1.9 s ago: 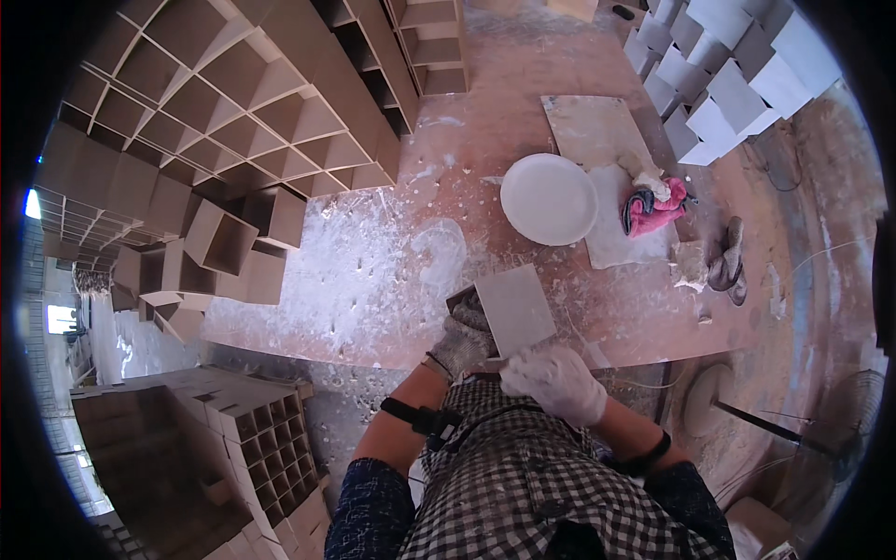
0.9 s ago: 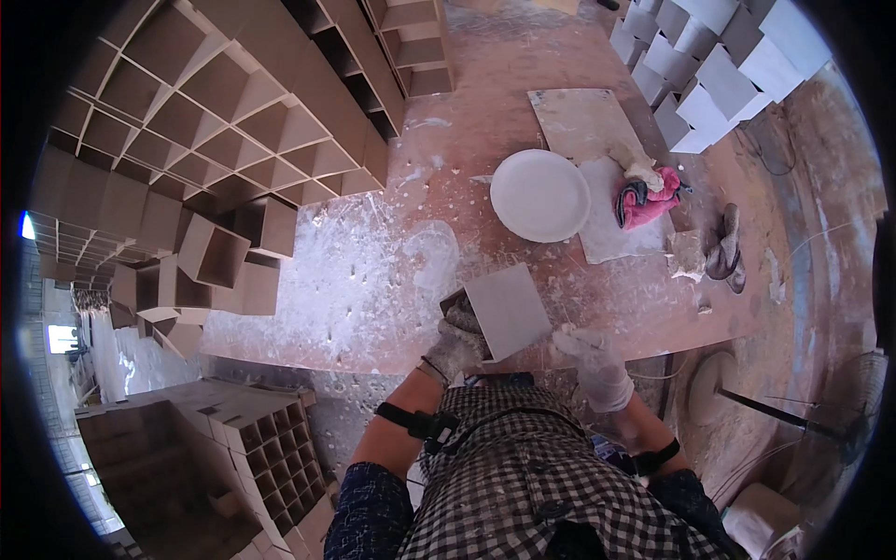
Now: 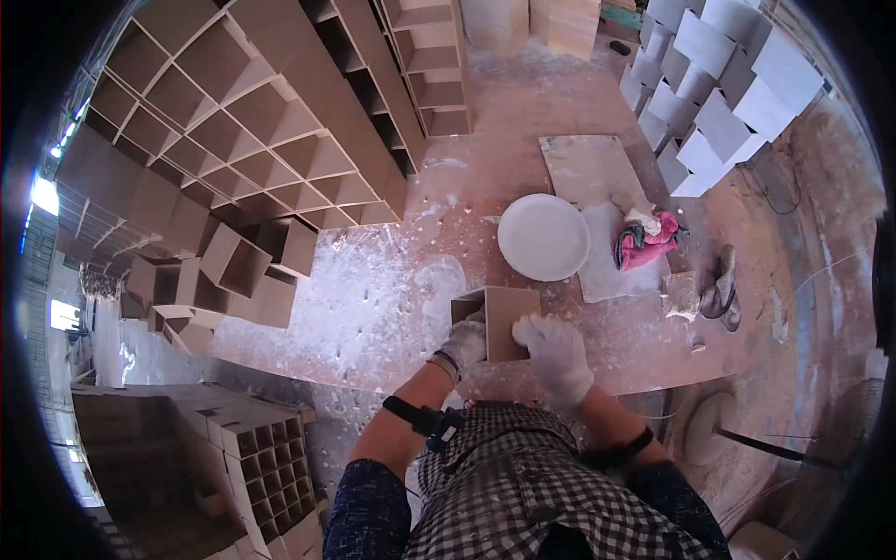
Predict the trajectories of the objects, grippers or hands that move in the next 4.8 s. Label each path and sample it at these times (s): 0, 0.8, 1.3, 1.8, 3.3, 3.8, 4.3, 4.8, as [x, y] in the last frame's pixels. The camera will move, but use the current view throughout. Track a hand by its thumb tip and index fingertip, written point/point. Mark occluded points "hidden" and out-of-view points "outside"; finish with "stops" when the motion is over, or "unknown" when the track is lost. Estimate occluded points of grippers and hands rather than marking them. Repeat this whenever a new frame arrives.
small whitish cloth wad: [522, 332] [534, 318] [509, 365] [508, 332] [532, 291] [552, 322] [510, 403] [472, 312]
left hand: [499, 334]/[503, 313] [505, 343]/[500, 317] [510, 350]/[505, 324] [517, 349]/[511, 319] [502, 343]/[503, 325] [494, 354]/[495, 333] [493, 339]/[497, 324] [498, 346]/[500, 323]
right hand: [529, 338]/[524, 335] [539, 325]/[534, 318] [514, 362]/[512, 358] [512, 336]/[508, 327] [536, 290]/[528, 297] [558, 321]/[549, 318] [520, 404]/[515, 398] [485, 328]/[479, 324]

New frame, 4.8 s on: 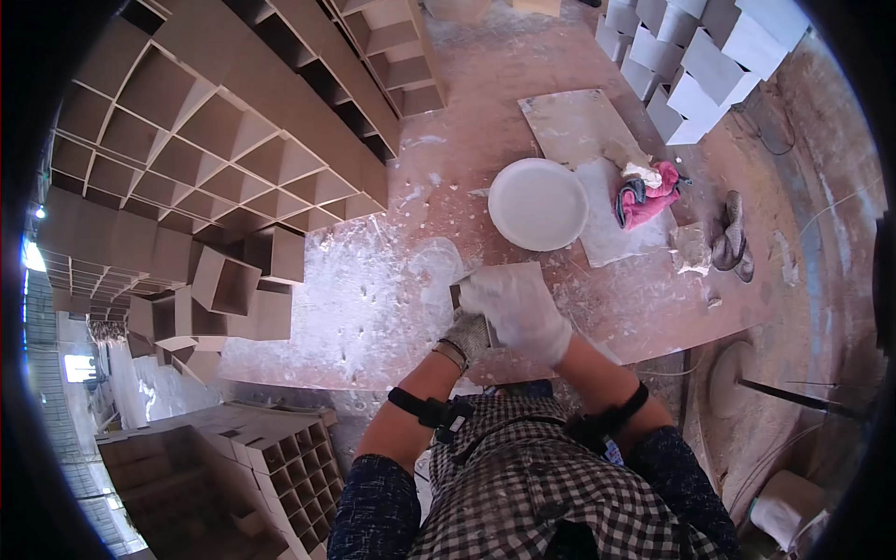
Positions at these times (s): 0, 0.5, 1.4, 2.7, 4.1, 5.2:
small open wooden box: [497, 297] [500, 326] [497, 325] [509, 305] stops
small whitish cloth wad: [472, 295] [567, 355] [545, 393] [546, 273] [535, 301] [496, 319]
left hand: [507, 324]/[506, 299] [491, 316]/[495, 305] [494, 332]/[498, 315] [512, 317]/[509, 301] [514, 321]/[515, 301] [522, 338]/[519, 317]
right hand: [488, 310]/[482, 306] [566, 355]/[559, 366] [542, 401]/[543, 410] [548, 285]/[544, 281] [538, 307]/[531, 286] [498, 318]/[496, 323]

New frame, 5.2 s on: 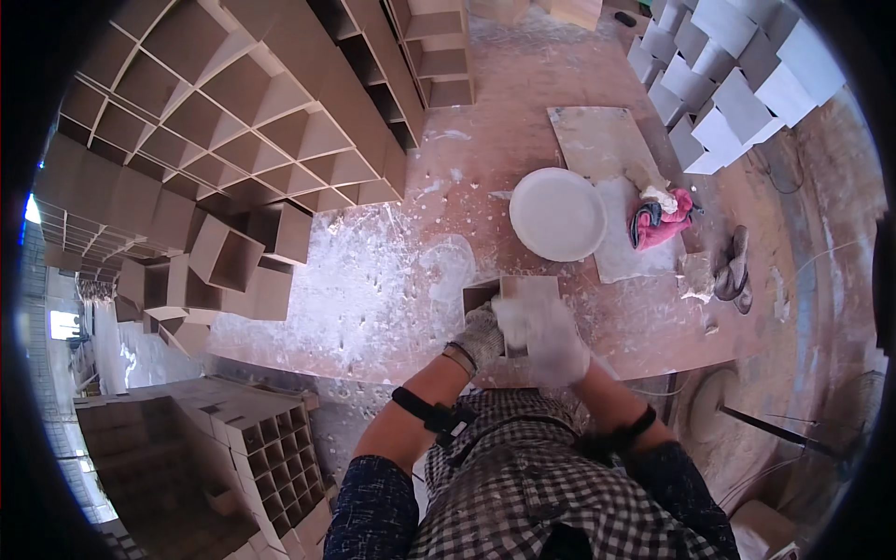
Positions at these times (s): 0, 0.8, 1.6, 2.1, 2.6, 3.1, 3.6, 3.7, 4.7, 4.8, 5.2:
small whitish cloth wad: [511, 323] [510, 366] [565, 273] [572, 388] [545, 384] [537, 381] [556, 357] [556, 402] [549, 286] [555, 279] [552, 272]
left hand: [524, 343]/[523, 322] [515, 315]/[526, 302] [522, 329]/[521, 308] [516, 318]/[519, 304] [519, 309]/[523, 297] [505, 306]/[511, 298] [520, 311]/[519, 297] [510, 313]/[512, 298] [511, 318]/[512, 295] [514, 318]/[517, 300] [520, 322]/[522, 294]
right hand: [513, 322]/[511, 327] [507, 353]/[490, 345] [566, 270]/[560, 265] [580, 363]/[575, 390] [548, 371]/[542, 361] [540, 365]/[542, 362] [560, 341]/[555, 362] [568, 371]/[557, 400] [552, 289]/[542, 278] [559, 274]/[554, 264] [555, 272]/[554, 274]

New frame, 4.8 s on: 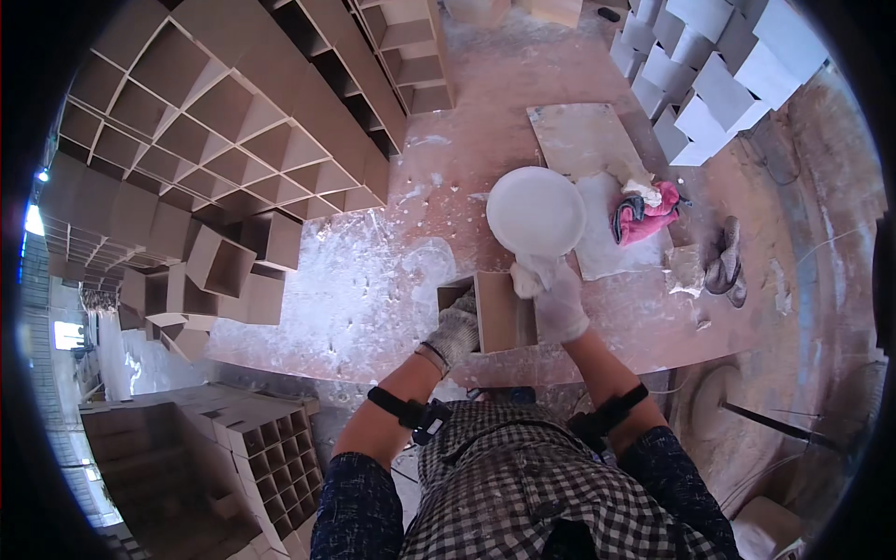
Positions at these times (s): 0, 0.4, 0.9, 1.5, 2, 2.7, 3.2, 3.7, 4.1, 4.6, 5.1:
small whitish cloth wad: [525, 279] [519, 272] [534, 325] [523, 300] [505, 367] [504, 292] [502, 356] [569, 250] [541, 327] [525, 269] [554, 390]
left hand: [493, 320]/[496, 302] [496, 323]/[497, 296] [500, 323]/[503, 298] [505, 319]/[506, 294] [501, 322]/[503, 296] [503, 311]/[509, 297] [507, 321]/[512, 301] [503, 320]/[506, 298] [502, 317]/[501, 303] [503, 318]/[502, 300] [471, 281]/[484, 281]
right hand: [529, 274]/[523, 265] [523, 272]/[521, 274] [527, 327]/[524, 314] [521, 309]/[520, 307] [513, 349]/[510, 342] [505, 308]/[498, 291] [514, 342]/[500, 328] [568, 251]/[568, 228] [546, 314]/[541, 333] [526, 265]/[523, 278] [556, 385]/[549, 377]

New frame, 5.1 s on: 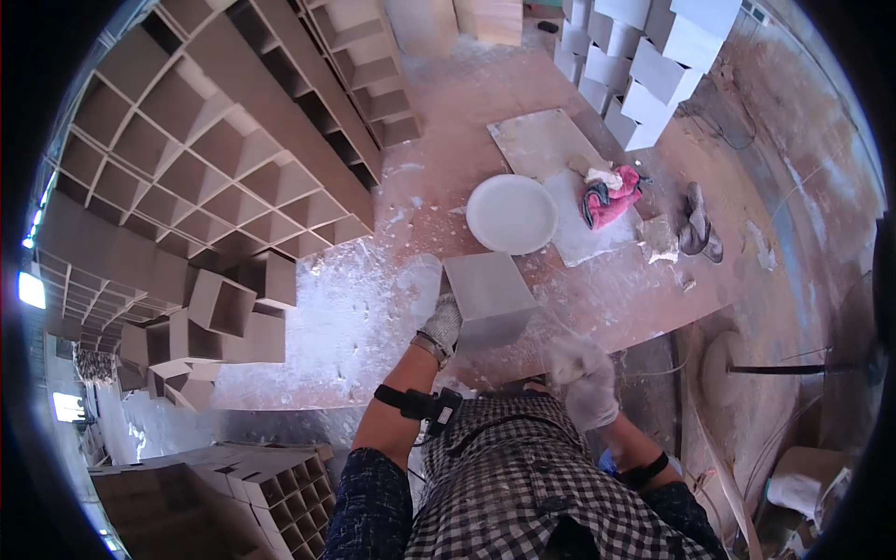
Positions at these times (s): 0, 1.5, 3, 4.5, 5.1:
small open wooden box: [487, 297] [447, 287] [484, 327] [499, 309] [504, 306]
small whitish cloth wad: [563, 364] [593, 256] stops
folded cream cloth pad: [658, 238] [658, 238] [642, 252] [526, 342] [543, 378]
left hand: [465, 285]/[477, 285] [445, 290]/[442, 266] [477, 325]/[477, 313] [478, 302]/[486, 295] [491, 304]/[494, 294]
right hand: [563, 358]/[555, 352] [592, 262]/[585, 249] [613, 260]/[606, 248] [527, 348]/[523, 330] [552, 385]/[532, 366]

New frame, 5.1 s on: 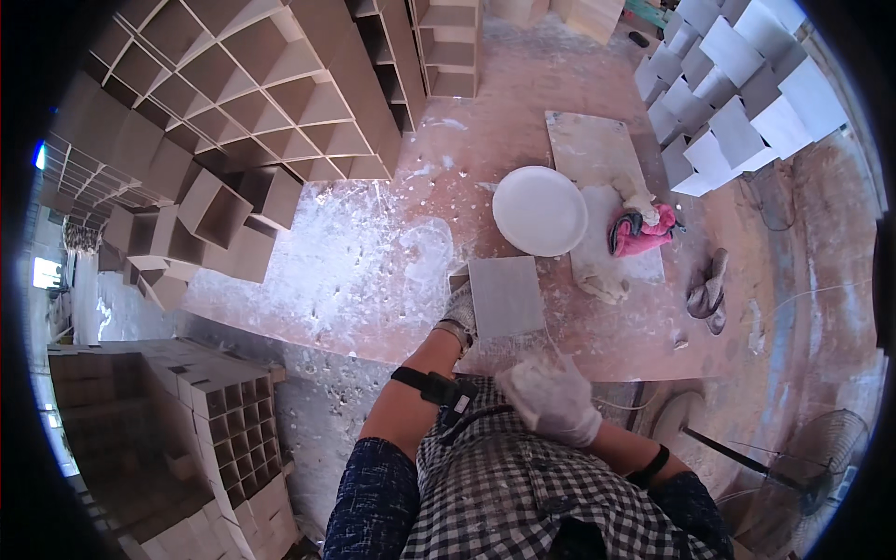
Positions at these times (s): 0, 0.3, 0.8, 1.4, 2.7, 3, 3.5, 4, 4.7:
small open wooden box: [501, 295] [489, 292] [484, 317] [489, 302] [496, 314] [502, 311] [505, 310] [511, 311] [484, 316]
folded cream cloth pad: [518, 389] [506, 288] [525, 305] [636, 309] stops
gray-brown rag: [708, 293] [708, 293] [708, 293] [708, 293] [525, 313] [561, 384] [531, 368] [500, 396] [508, 328]
left hand: [490, 289]/[496, 280] [501, 280]/[502, 261] [500, 308]/[499, 288] [483, 320]/[479, 311] [502, 322]/[500, 310] [498, 325]/[495, 306] [504, 324]/[503, 304] [510, 321]/[509, 305] [493, 306]/[492, 295]
right hand: [523, 397]/[511, 371] [515, 288]/[510, 262] [529, 310]/[524, 277] [636, 331]/[637, 310] [530, 308]/[530, 299] [554, 371]/[549, 363] [539, 381]/[529, 369] [517, 394]/[513, 388] [511, 335]/[506, 321]

